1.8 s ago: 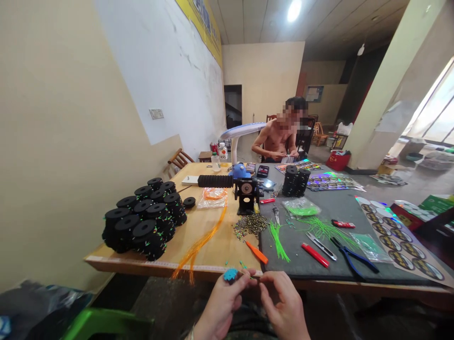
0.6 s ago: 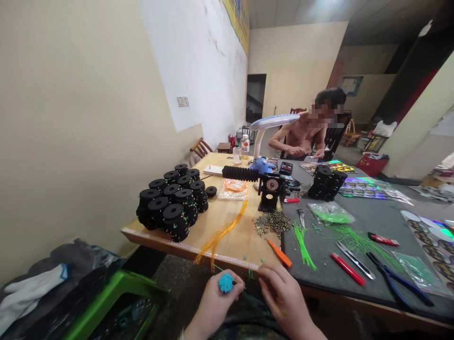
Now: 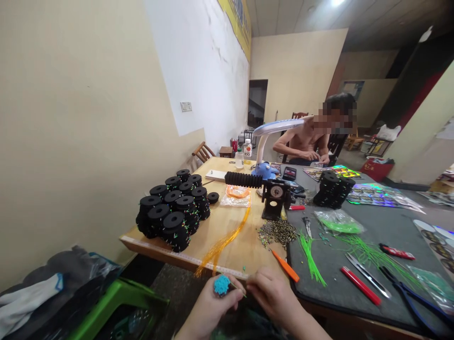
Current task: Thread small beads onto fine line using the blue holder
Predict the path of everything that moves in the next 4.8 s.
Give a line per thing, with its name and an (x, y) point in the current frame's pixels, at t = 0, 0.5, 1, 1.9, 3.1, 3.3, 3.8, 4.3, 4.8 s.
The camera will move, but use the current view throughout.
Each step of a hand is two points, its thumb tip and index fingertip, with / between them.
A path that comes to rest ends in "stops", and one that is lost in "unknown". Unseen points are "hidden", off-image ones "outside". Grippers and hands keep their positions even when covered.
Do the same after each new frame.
blue bead holder: (221, 285) (233, 280) (244, 261) (246, 260) stops
fine line with green beads: (245, 287) (257, 283) (265, 270) stops
left hand: (245, 289)/(241, 295) (254, 279)/(251, 284) (262, 262)/(257, 263) (263, 263)/(259, 261) (264, 264)/(260, 265) stops
right hand: (251, 285)/(249, 290) (270, 268)/(270, 275) (268, 267)/(274, 277) (261, 271)/(267, 282) stops

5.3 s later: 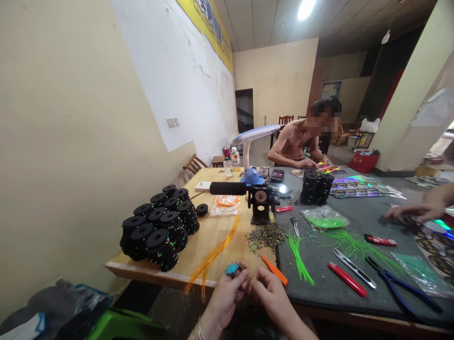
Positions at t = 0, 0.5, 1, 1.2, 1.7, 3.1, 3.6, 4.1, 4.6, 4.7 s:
blue bead holder: (232, 269) (232, 269) (233, 270) (233, 270) (234, 271) (227, 256) (226, 245) (228, 242) stops
fine line with green beads: (250, 275) (250, 275) (251, 275) (251, 275) (251, 275) (242, 266) (241, 255) (241, 250) stops
left hand: (248, 269)/(246, 269) (249, 270)/(247, 271) (249, 270)/(247, 271) (249, 271)/(247, 271) (249, 271)/(248, 270) (244, 253)/(238, 254) (241, 243)/(236, 244) (243, 241)/(237, 241) stops
right hand: (248, 278)/(254, 287) (247, 277)/(253, 288) (247, 277)/(254, 288) (247, 276)/(253, 288) (248, 275)/(253, 287) (244, 269)/(245, 271) (243, 258)/(244, 262) (243, 253)/(244, 259) (241, 250)/(242, 256) (241, 251)/(241, 253)

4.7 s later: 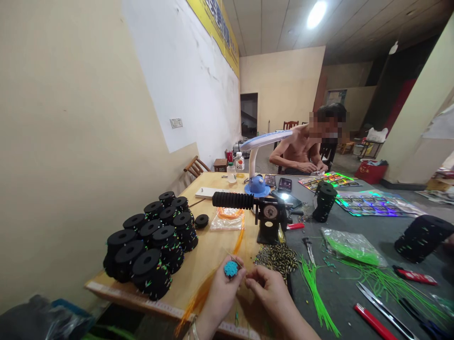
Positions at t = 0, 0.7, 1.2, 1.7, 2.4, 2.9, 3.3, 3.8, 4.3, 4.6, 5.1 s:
blue bead holder: (231, 269) (232, 269) (233, 269) (234, 269) (237, 273) (253, 293) (241, 285) (254, 305) (257, 310) stops
fine line with green beads: (245, 277) (245, 275) (245, 276) (246, 276) (247, 274) (251, 271) (262, 278) (271, 302) (274, 311) stops
left hand: (248, 269)/(241, 267) (247, 268)/(241, 267) (246, 269)/(241, 267) (247, 268)/(242, 268) (251, 274)/(245, 273) (257, 300)/(261, 293) (262, 282)/(258, 277) (272, 300)/(271, 302) (276, 306)/(274, 309) stops
right hand: (246, 280)/(246, 283) (247, 277)/(247, 285) (248, 278)/(248, 283) (250, 280)/(248, 282) (251, 274)/(248, 275) (248, 260)/(251, 264) (262, 268)/(259, 271) (276, 301)/(271, 280) (284, 316)/(279, 284) (284, 317)/(277, 286) (283, 317)/(274, 287)

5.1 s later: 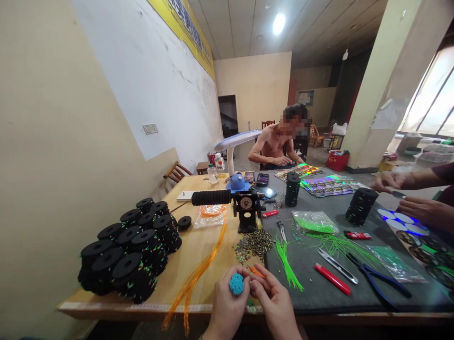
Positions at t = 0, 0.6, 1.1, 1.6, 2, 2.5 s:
long red lighter: (333, 279) (333, 279) (333, 279) (322, 270) (290, 269) (271, 279)
right hand: (255, 281)/(251, 264) (254, 281)/(251, 265) (281, 270)/(278, 262) (330, 277)/(323, 271) (288, 269)/(285, 282) (268, 257)/(268, 289)

